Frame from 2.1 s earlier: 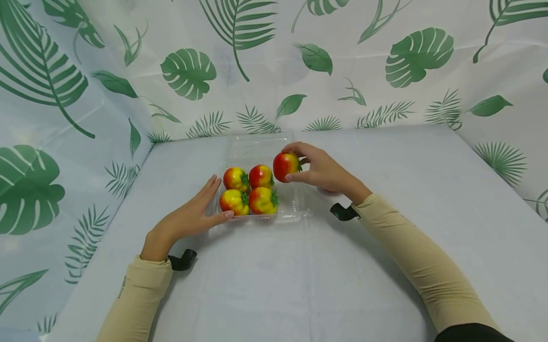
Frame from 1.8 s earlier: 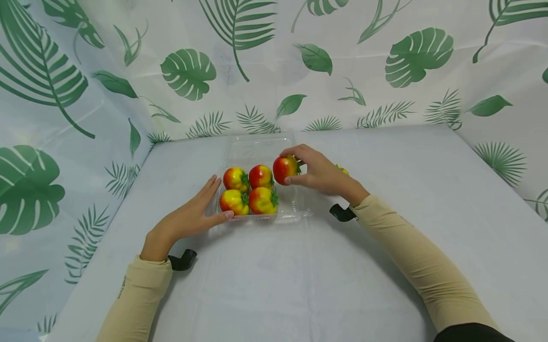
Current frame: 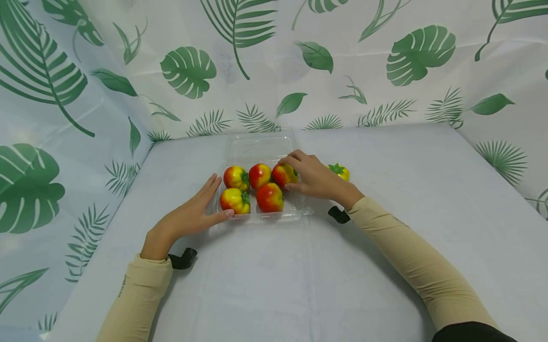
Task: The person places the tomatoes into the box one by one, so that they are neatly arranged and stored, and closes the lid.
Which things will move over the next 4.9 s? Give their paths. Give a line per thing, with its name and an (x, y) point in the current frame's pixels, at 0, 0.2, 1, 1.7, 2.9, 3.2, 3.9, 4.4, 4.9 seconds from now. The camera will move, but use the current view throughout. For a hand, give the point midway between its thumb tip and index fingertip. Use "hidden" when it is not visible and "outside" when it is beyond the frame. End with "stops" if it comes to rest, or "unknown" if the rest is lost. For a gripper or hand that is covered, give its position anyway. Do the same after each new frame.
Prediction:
right hand: (291, 177) (291, 177) (290, 176) (291, 174) (294, 167) (297, 158) (309, 151) (319, 158) (326, 166)

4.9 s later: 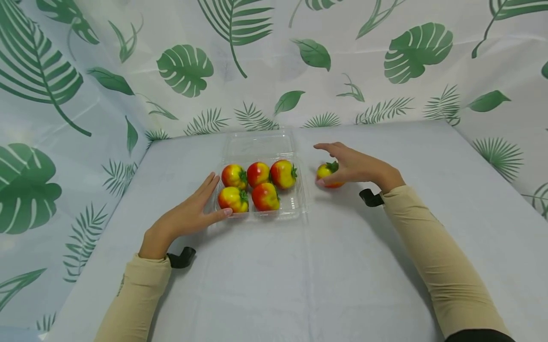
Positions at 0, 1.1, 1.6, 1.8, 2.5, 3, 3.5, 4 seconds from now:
red and yellow tomato: (330, 175) (331, 174) (328, 171) (327, 170) (321, 165) (316, 160) (304, 162) (294, 175)
right hand: (324, 165) (333, 176) (331, 172) (330, 170) (324, 166) (320, 160) (309, 162) (300, 174)

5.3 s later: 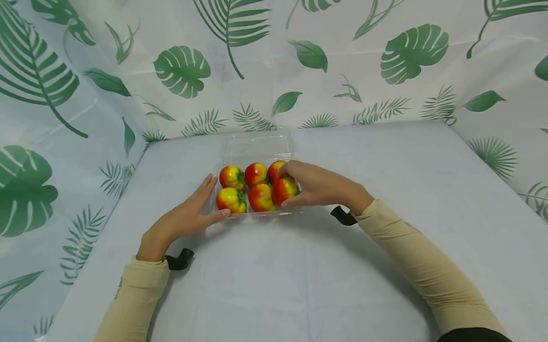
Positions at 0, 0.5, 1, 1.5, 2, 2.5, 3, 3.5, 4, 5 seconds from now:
right hand: (289, 193) (289, 196) (289, 197) (290, 198) (291, 198) (291, 196) (291, 197) (299, 167) (310, 150) (303, 161)

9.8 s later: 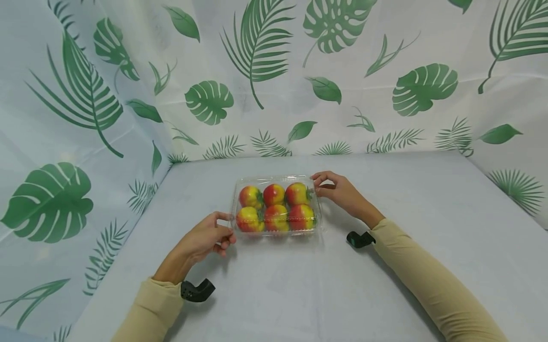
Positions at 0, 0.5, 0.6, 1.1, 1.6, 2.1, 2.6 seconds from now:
right hand: (324, 188) (323, 190) (323, 190) (328, 201) (329, 232) (332, 234) unknown

